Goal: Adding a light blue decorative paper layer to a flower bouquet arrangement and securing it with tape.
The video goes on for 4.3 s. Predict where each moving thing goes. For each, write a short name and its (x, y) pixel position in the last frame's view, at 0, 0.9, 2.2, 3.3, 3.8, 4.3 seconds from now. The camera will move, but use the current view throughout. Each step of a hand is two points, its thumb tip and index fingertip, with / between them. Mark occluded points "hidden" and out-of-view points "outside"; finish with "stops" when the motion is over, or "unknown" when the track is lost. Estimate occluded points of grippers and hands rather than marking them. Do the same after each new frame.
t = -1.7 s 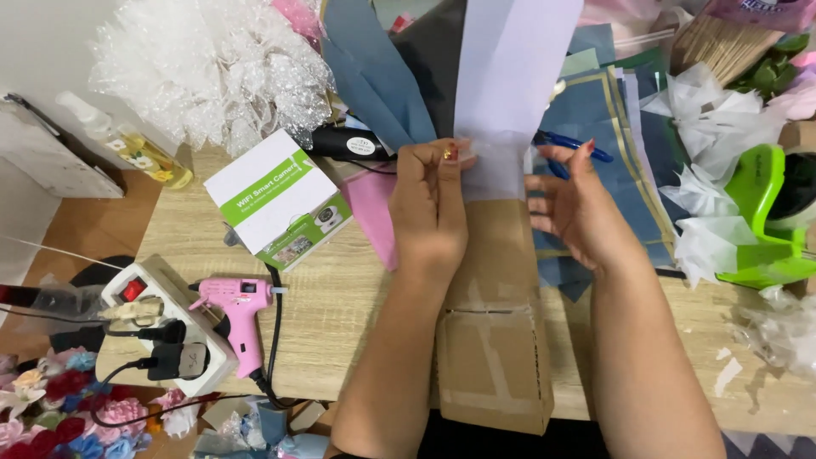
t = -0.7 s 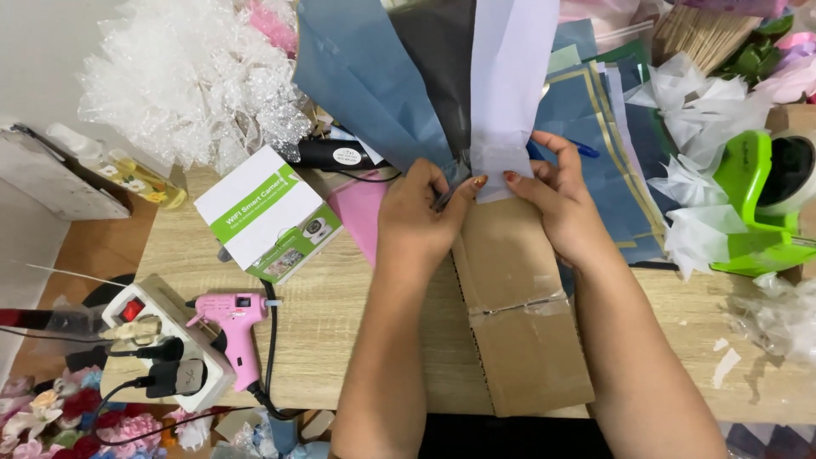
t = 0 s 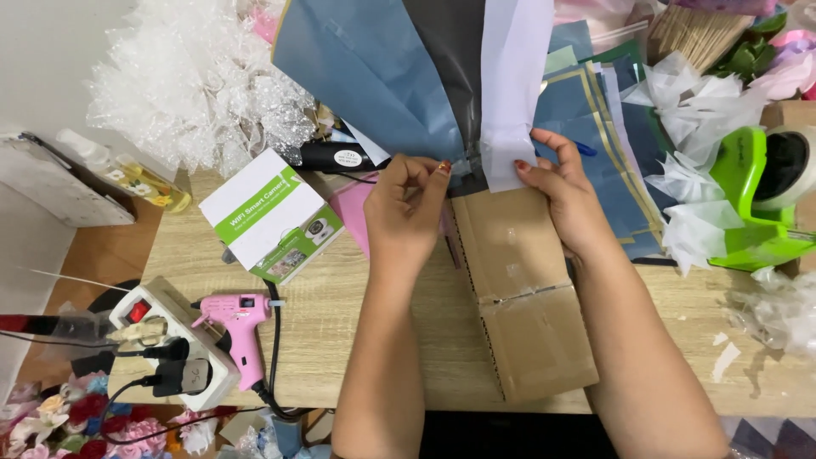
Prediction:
flower bouquet with cardboard base: (504, 219) (488, 215) (506, 238) (478, 227) (478, 222) (486, 227)
folded blue paper sheet with gold trim: (351, 70) (348, 67) (495, 88) (524, 89) (543, 94) (535, 95)
strip of clear tape: (456, 168) (433, 160) (516, 183) (485, 173) (432, 152) (469, 179)
left hand: (435, 169)/(431, 191) (414, 160)/(395, 149) (507, 189)/(497, 179) (469, 178)/(460, 185) (431, 164)/(420, 140) (483, 189)/(474, 162)
right hand: (525, 167)/(535, 140) (515, 165)/(503, 158) (537, 159)/(529, 163) (534, 155)/(526, 166) (551, 151)/(554, 152) (524, 166)/(545, 146)

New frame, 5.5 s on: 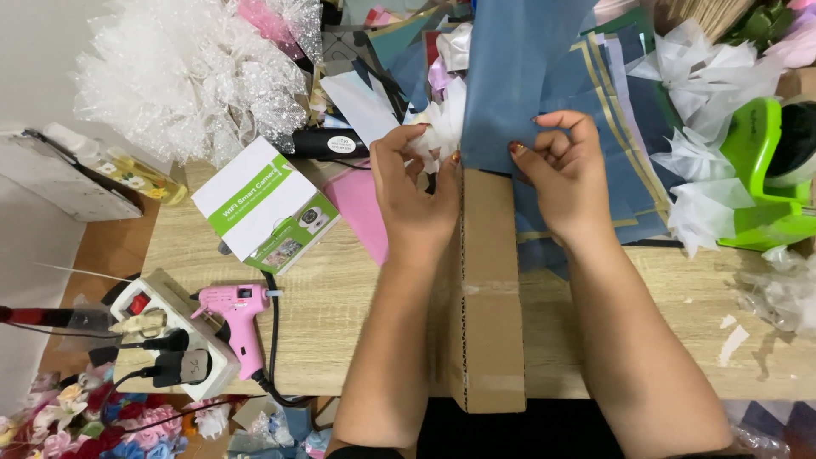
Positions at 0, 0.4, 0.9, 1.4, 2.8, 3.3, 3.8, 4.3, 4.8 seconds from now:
flower bouquet with cardboard base: (485, 207) (482, 204) (476, 197) (425, 179) stops
folded blue paper sheet with gold trim: (516, 70) (523, 70) (562, 58) (501, 71) stops
strip of clear tape: (428, 147) (414, 146) (399, 141) (510, 158) (524, 139) outside (811, 270) (782, 258) hidden
left hand: (446, 158)/(420, 133) (424, 156)/(405, 136) (435, 156)/(387, 121) (510, 199)/(509, 132) (521, 204)/(526, 161) outside (784, 284)/(784, 280) (753, 279)/(760, 276) (572, 193)/(502, 133)
right hand: (517, 147)/(541, 126) (527, 144)/(525, 135) (539, 142)/(535, 132) (505, 160)/(514, 131) (512, 171)/(532, 129) (810, 255)/outside outside outside (646, 180)/(640, 167)

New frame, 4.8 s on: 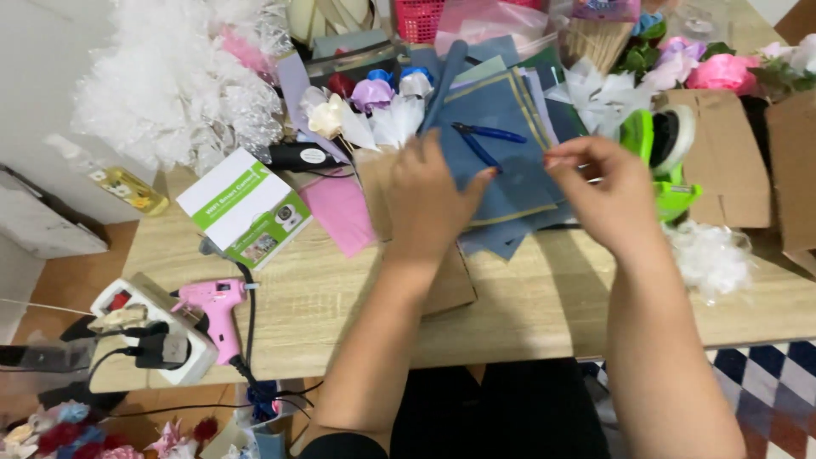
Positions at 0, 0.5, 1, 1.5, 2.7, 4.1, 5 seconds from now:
flower bouquet with cardboard base: (383, 179) (393, 174) (433, 172) (433, 188) (444, 197) (438, 214) (436, 214)
folded blue paper sheet with gold trim: (444, 83) (427, 63) (435, 75) (423, 90) (451, 100) (487, 100) (486, 98)
left hand: (500, 179)/(444, 135) (426, 192)/(363, 162) (442, 198)/(394, 143) (406, 167)/(394, 141) (431, 177)/(415, 151) (433, 179)/(432, 168) (438, 186)/(435, 163)
right hand: (552, 164)/(547, 156) (435, 167)/(437, 154) (450, 158)/(459, 123) (435, 173)/(439, 157) (437, 152)/(442, 157) (470, 152)/(468, 165) (483, 158)/(462, 149)

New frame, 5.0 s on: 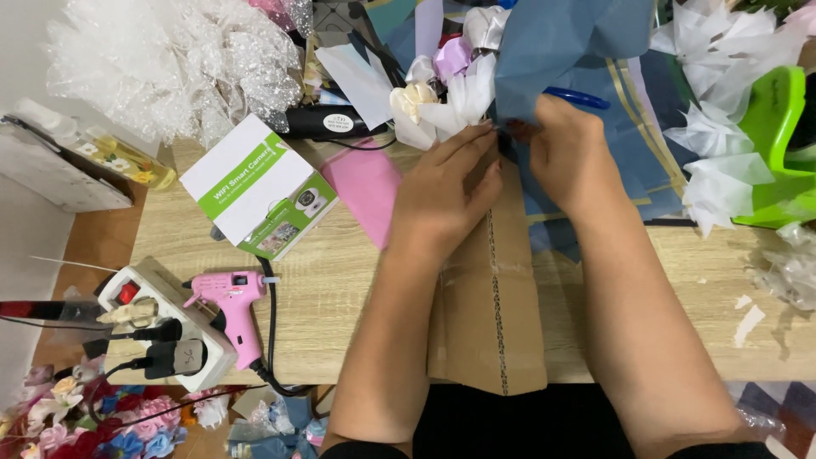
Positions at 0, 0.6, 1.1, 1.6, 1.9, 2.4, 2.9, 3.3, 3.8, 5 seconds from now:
flower bouquet with cardboard base: (491, 204) (493, 211) (483, 204) (494, 203) (475, 193) (444, 201) (492, 191) (520, 189) (524, 187) (489, 179)
folded blue paper sheet with gold trim: (558, 46) (574, 45) (561, 46) (574, 49) (581, 63) (500, 46) (557, 43) (563, 48) (584, 83) (654, 99)
left hand: (498, 170)/(493, 139) (504, 169)/(501, 136) (485, 169)/(475, 135) (487, 171)/(467, 135) (461, 163)/(421, 137) (406, 174)/(426, 136) (485, 51)/outside (512, 24)/(531, 28) (565, 22)/(506, 33) outside/(478, 12)
right hand: (551, 128)/(524, 116) (566, 135)/(531, 109) (572, 125)/(561, 124) (566, 120)/(568, 108) (532, 154)/(548, 136) (502, 166)/(499, 145) (490, 202)/(496, 172) (500, 207)/(495, 167) (726, 74)/(649, 62) (637, 65)/(647, 70)

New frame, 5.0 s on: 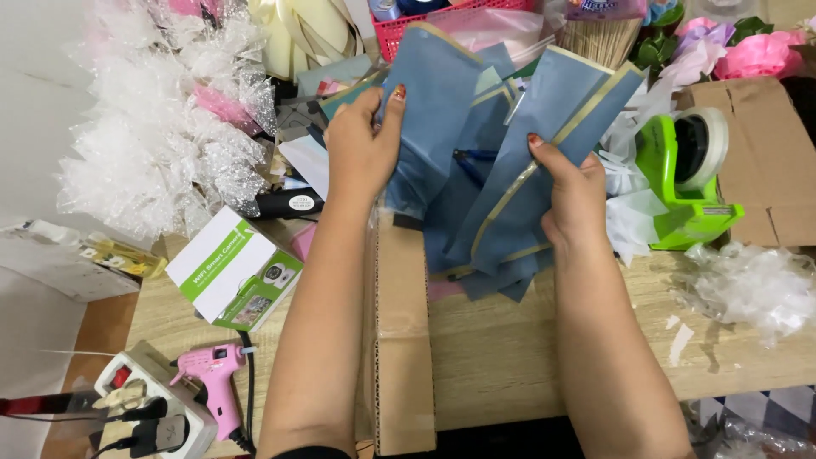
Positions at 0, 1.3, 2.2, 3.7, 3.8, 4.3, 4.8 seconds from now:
flower bouquet with cardboard base: (398, 245) (432, 310) stops
folded blue paper sheet with gold trim: (551, 156) (464, 203) (523, 258) (492, 292) (495, 295) (499, 292) (477, 283)
small piece of clear tape: hidden hidden hidden (417, 226) (417, 227) (425, 235) (432, 241)
left hand: (402, 96)/(397, 107) (418, 223)/(398, 195) (388, 204)/(384, 206) (406, 210)/(407, 217) (406, 210)/(407, 217) (402, 210)/(403, 214) (394, 206)/(393, 208)
right hand: (529, 132)/(541, 133) (467, 192)/(473, 150) (512, 187)/(477, 197) (425, 230)/(421, 225) (426, 231)/(421, 228) (426, 240)/(426, 235) (434, 252)/(434, 245)

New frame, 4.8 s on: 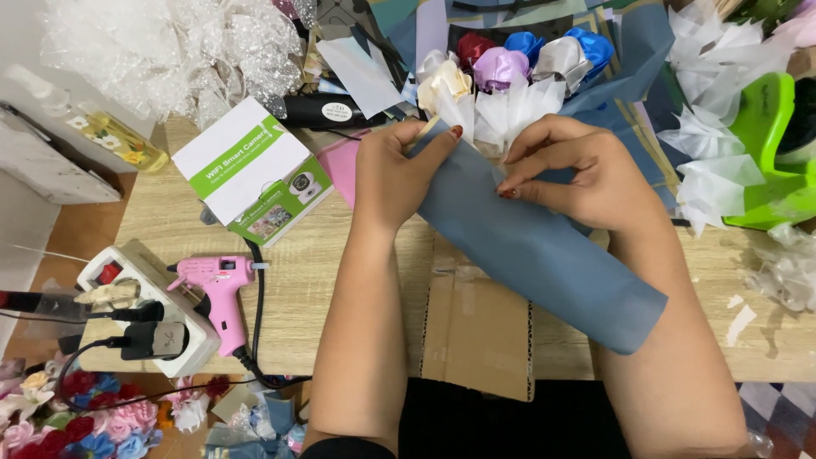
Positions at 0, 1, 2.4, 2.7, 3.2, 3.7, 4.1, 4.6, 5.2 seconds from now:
folded blue paper sheet with gold trim: (535, 236) (529, 217) outside outside (643, 255) (525, 199) (519, 66) (467, 107) (479, 118)
small piece of clear tape: (501, 177) (535, 145) outside hidden hidden hidden hidden hidden hidden
left hand: (456, 132)/(452, 135) (437, 112)/(436, 109) outside outside (536, 113)/(487, 123) (424, 134)/(416, 142) (505, 168)/(426, 89) (500, 182)/(505, 151) (498, 183)/(501, 145)
right hand: (499, 190)/(503, 182) (549, 171)/(554, 126) outside outside (644, 188)/(582, 192) (574, 210)/(552, 168) (574, 133)/(578, 144) (524, 155)/(520, 162) (521, 151)/(504, 165)

